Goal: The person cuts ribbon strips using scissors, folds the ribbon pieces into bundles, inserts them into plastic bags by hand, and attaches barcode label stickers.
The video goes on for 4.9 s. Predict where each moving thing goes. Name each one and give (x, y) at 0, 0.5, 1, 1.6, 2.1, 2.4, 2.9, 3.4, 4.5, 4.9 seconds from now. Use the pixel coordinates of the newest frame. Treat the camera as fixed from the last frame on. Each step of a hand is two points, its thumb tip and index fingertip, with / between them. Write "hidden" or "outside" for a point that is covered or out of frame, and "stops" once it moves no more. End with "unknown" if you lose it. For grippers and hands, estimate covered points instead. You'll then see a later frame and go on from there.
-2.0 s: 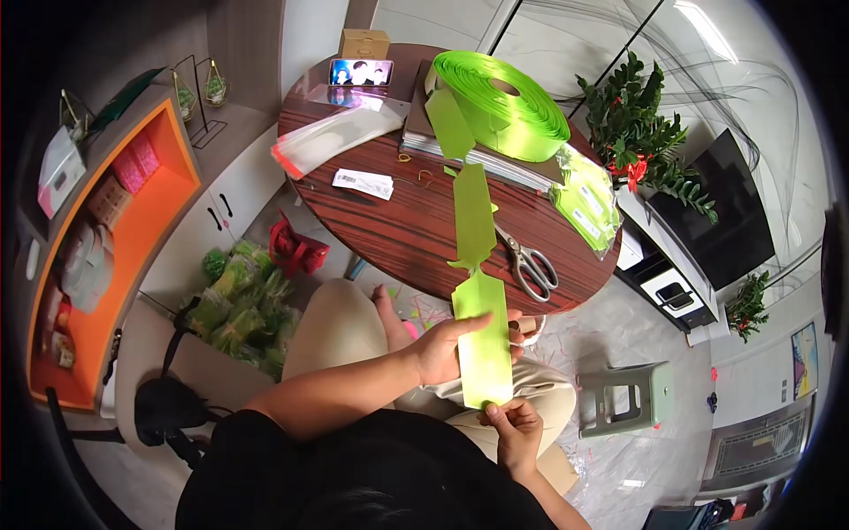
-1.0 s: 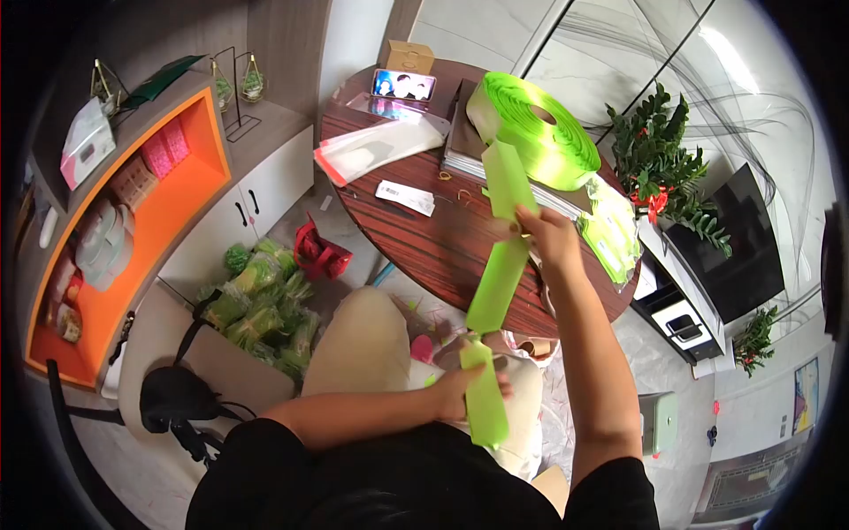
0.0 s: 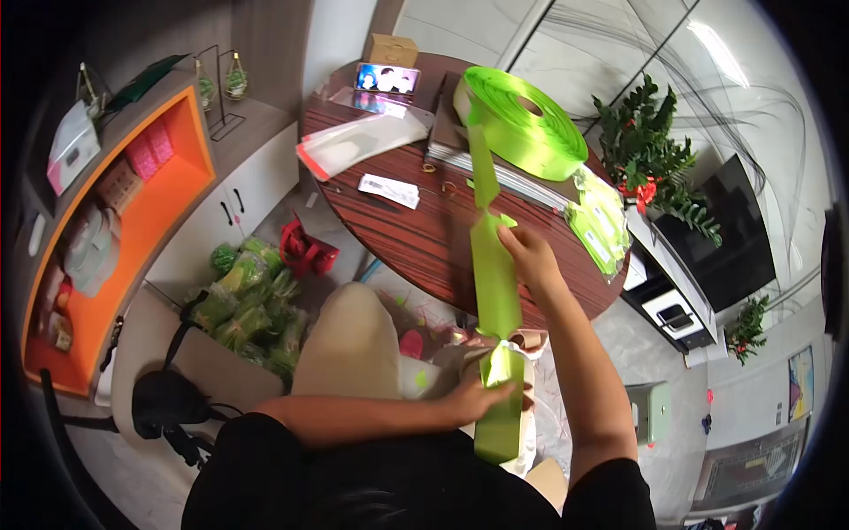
folded green ribbon bundle: (500, 401) (478, 366) (487, 365) (473, 393) (497, 372) (489, 375) (477, 396) (510, 371) (502, 341) (494, 344)
notched green ribbon strip: (495, 272) (510, 281) (487, 240) (488, 266) (496, 245) (484, 248) (489, 268) (507, 245) (496, 238) (485, 237)
left hand: (511, 383)/(521, 383) (468, 327)/(494, 338) (502, 344)/(520, 344) (480, 370)/(493, 374) (505, 340)/(527, 346) (503, 351)/(519, 352) (480, 368)/(495, 378) (507, 336)/(532, 345) (522, 367)/(535, 345) (509, 331)/(525, 319)
right hand: (501, 231)/(502, 245) (528, 371)/(530, 375) (492, 414)/(499, 417) (510, 216)/(508, 229) (503, 421)/(504, 425) (521, 380)/(522, 380) (512, 223)/(514, 235) (520, 420)/(524, 432) (510, 392)/(497, 399) (492, 397)/(484, 392)

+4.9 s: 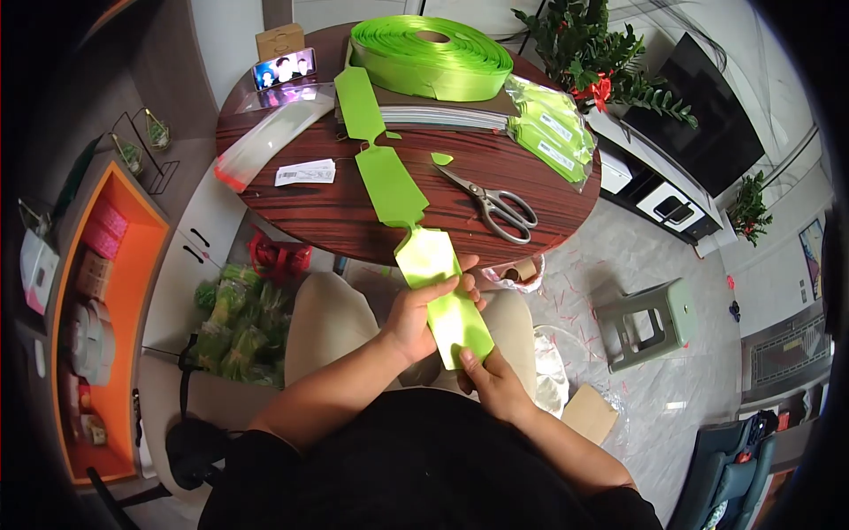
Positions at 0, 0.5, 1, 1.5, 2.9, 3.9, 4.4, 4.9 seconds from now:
folded green ribbon bundle: (444, 297) (400, 325) (378, 392) (369, 388) (372, 387) (403, 308) (404, 319) (409, 333)
grey-handled scissors: (495, 207) (487, 202) (484, 244) (432, 243) (382, 234) (504, 211) stops
notched green ribbon strip: (391, 185) (384, 204) (356, 164) (351, 164) (342, 169) stops
left hand: (451, 279)/(471, 260) (414, 321)/(425, 317) (369, 406)/(386, 385) (369, 404)/(393, 382) (368, 400)/(392, 379) (418, 282)/(446, 296) (420, 299)/(436, 321) (388, 276)/(437, 285)
right hand: (462, 356)/(456, 351) (516, 220)/(512, 198) (479, 262)/(466, 255) (440, 249)/(429, 264) (392, 253)/(391, 255) (482, 216)/(423, 261) (486, 195)/(466, 201) (445, 327)/(438, 313)

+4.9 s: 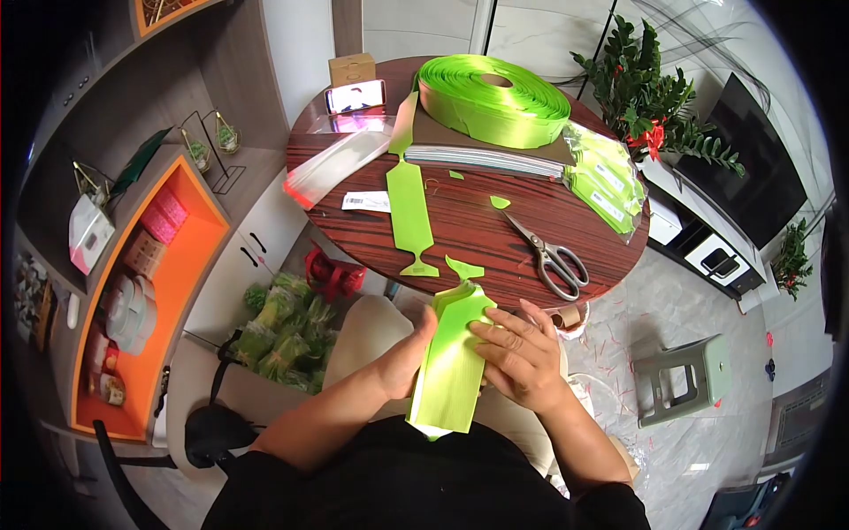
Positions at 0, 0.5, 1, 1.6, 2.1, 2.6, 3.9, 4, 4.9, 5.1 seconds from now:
folded green ribbon bundle: (451, 360) (464, 374) (477, 365) (489, 374) (490, 413) (489, 392) (443, 326) (454, 318) (482, 295) (476, 296)
white barcode label: hidden hidden hidden hidden hidden hidden (362, 203) (362, 203) (376, 198) (387, 213)
left hand: (440, 307)/(483, 321) (486, 366)/(499, 366) (482, 364)/(485, 370) (471, 379)/(490, 363) (468, 416)/(494, 407) (477, 404)/(491, 399) (424, 276)/(444, 273) (435, 279)/(455, 278) (371, 201)/(367, 200) (354, 188)/(350, 191)
right hand: (485, 359)/(480, 346) (483, 339)/(483, 327) (508, 323)/(514, 309) (516, 358)/(515, 346) (530, 394)/(511, 370) (531, 403)/(511, 366) (473, 371)/(457, 341) (486, 365)/(474, 335) (503, 340)/(502, 320) (503, 345)/(500, 321)

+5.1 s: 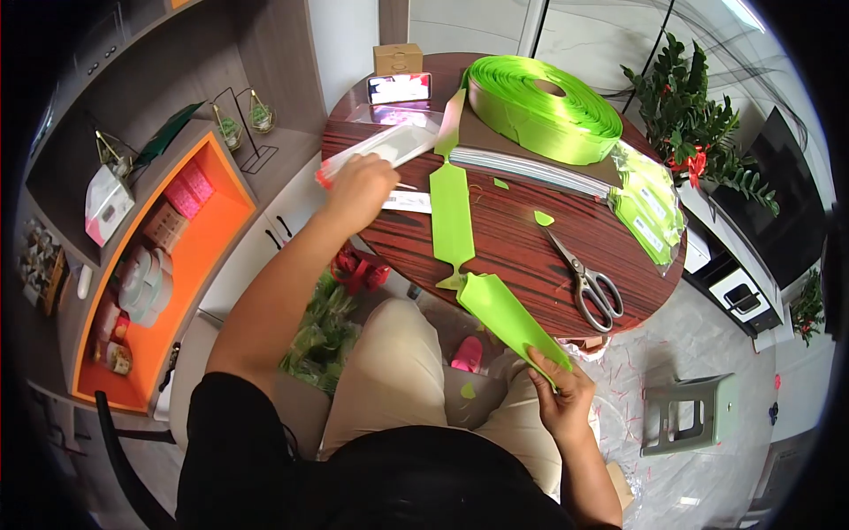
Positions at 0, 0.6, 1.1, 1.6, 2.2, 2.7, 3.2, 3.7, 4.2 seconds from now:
folded green ribbon bundle: (513, 322) (490, 334) (496, 318) (502, 312) (531, 307) (529, 287) (532, 262) (566, 290) (524, 340)
white barcode label: (428, 221) (494, 335) (502, 317) (507, 316) (538, 313) (540, 289) (541, 263) (581, 304) (539, 351)
clear plastic bag: (387, 146) (387, 146) (383, 151) (384, 151) (389, 150) (401, 147) (518, 327) (485, 311) (454, 263)
left hand: (394, 188)/(390, 192) (481, 350)/(487, 345) (362, 176)/(360, 165) (365, 169)/(364, 168) (363, 167)/(362, 165) (377, 148)/(374, 141) (498, 331)/(501, 316) (461, 286)/(477, 290) (438, 260)/(458, 264)
right hand: (534, 377)/(535, 352) (512, 388)/(502, 356) (523, 372)/(516, 350) (523, 365)/(523, 345) (551, 362)/(546, 350) (548, 338)/(541, 324) (555, 319)/(551, 304) (574, 370)/(579, 344) (544, 400)/(545, 376)

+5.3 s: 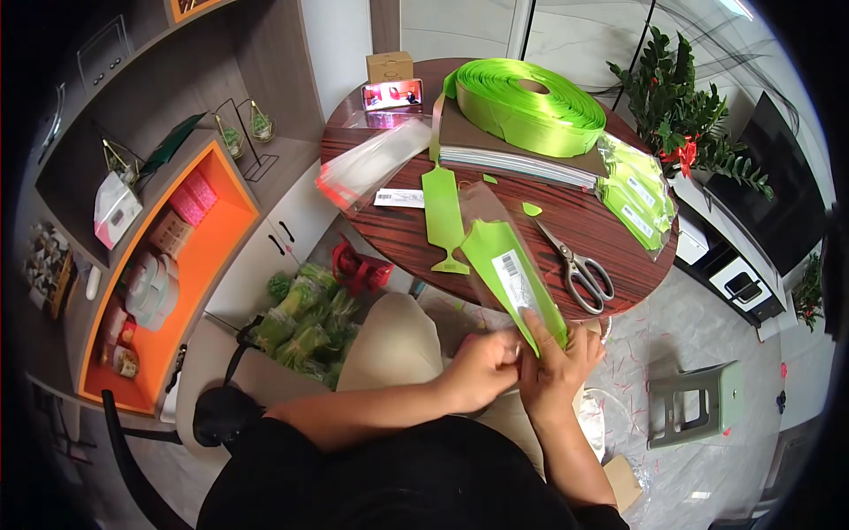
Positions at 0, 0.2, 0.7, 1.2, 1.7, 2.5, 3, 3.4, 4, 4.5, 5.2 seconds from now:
folded green ribbon bundle: (513, 282) (525, 285) (485, 304) (487, 294) (521, 263) (515, 271) (508, 271) (511, 273) (518, 285) (518, 293) (624, 228)
white barcode label: (516, 284) (529, 289) (492, 311) (488, 291) (524, 258) (516, 271) (508, 269) (511, 272) (518, 284) (518, 291) (625, 229)
clear plastic bag: (508, 269) (517, 269) (469, 288) (483, 289) (520, 269) (515, 276) (507, 281) (510, 275) (518, 283) (518, 291) (624, 228)
left hand: (518, 374)/(535, 337) (506, 392)/(537, 353) (483, 281)/(506, 266) (515, 321)/(544, 309) (515, 300)/(525, 308) (495, 326)/(495, 335) (465, 326)/(463, 316) (486, 331)/(489, 320) (488, 333)/(484, 332) (486, 332)/(491, 332) (442, 210)/(423, 187)
right hand: (530, 353)/(529, 319) (536, 353)/(538, 320) (517, 368)/(520, 341) (520, 363)/(521, 341) (519, 338)/(532, 319) (504, 355)/(511, 350) (605, 338)/(611, 325) (520, 342)/(524, 332) (524, 334)/(528, 349) (530, 333)/(528, 337) (616, 251)/(624, 242)

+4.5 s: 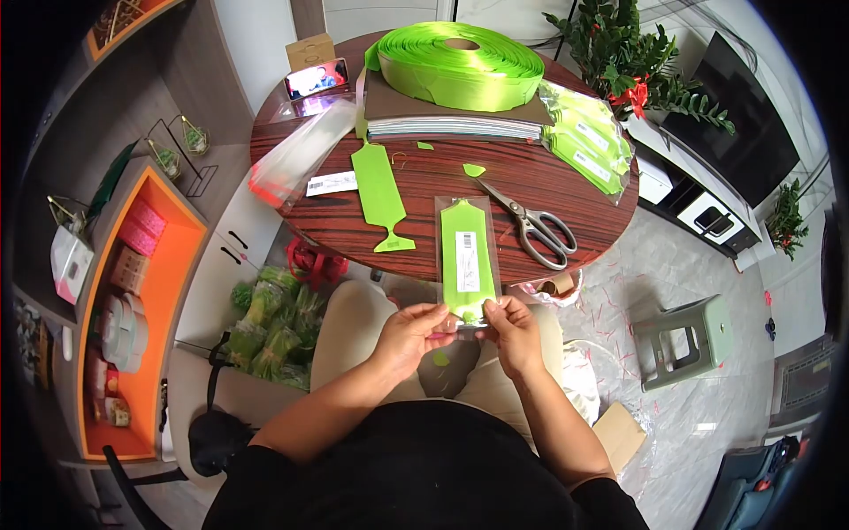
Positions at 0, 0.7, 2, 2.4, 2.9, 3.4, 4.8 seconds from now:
folded green ribbon bundle: (467, 262) (578, 175) (571, 163) stops
white barcode label: (467, 261) (580, 177) (573, 164) stops
clear plastic bag: (467, 261) (578, 175) (571, 163) stops
notched green ribbon strip: (378, 185) (378, 185) (443, 232) (452, 239) (459, 253) (458, 266) (465, 282)
left hand: (441, 310)/(446, 309) (375, 188)/(351, 168) (466, 352)/(462, 358) (430, 297)/(482, 313) (468, 313)/(511, 303) (482, 326)/(503, 317) (492, 345)/(516, 341)
right hand: (488, 303)/(487, 308) (572, 200)/(581, 190) (446, 274)/(445, 272) (486, 377)/(481, 367) (504, 397)/(514, 396) (517, 320)/(534, 304) (487, 251)/(505, 254)

